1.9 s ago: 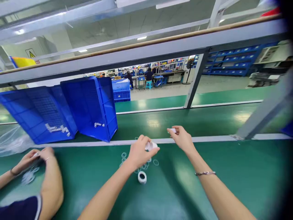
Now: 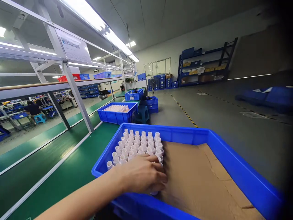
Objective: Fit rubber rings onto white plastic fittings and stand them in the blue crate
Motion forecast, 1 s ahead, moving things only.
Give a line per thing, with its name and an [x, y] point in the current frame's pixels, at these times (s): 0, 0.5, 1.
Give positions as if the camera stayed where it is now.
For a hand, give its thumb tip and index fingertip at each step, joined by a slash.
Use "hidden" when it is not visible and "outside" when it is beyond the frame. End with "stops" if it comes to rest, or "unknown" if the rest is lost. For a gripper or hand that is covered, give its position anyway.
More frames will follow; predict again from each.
left hand: [163, 189]/[160, 185] [148, 185]/[150, 180] unknown

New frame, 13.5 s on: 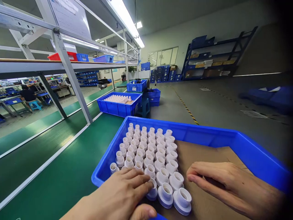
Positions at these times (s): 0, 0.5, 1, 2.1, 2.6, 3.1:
left hand: [155, 215]/[157, 187] outside/[182, 203] outside/[181, 205] outside/[182, 206] unknown
right hand: [188, 176]/[194, 189] [188, 175]/[201, 191] [190, 178]/[206, 192] unknown

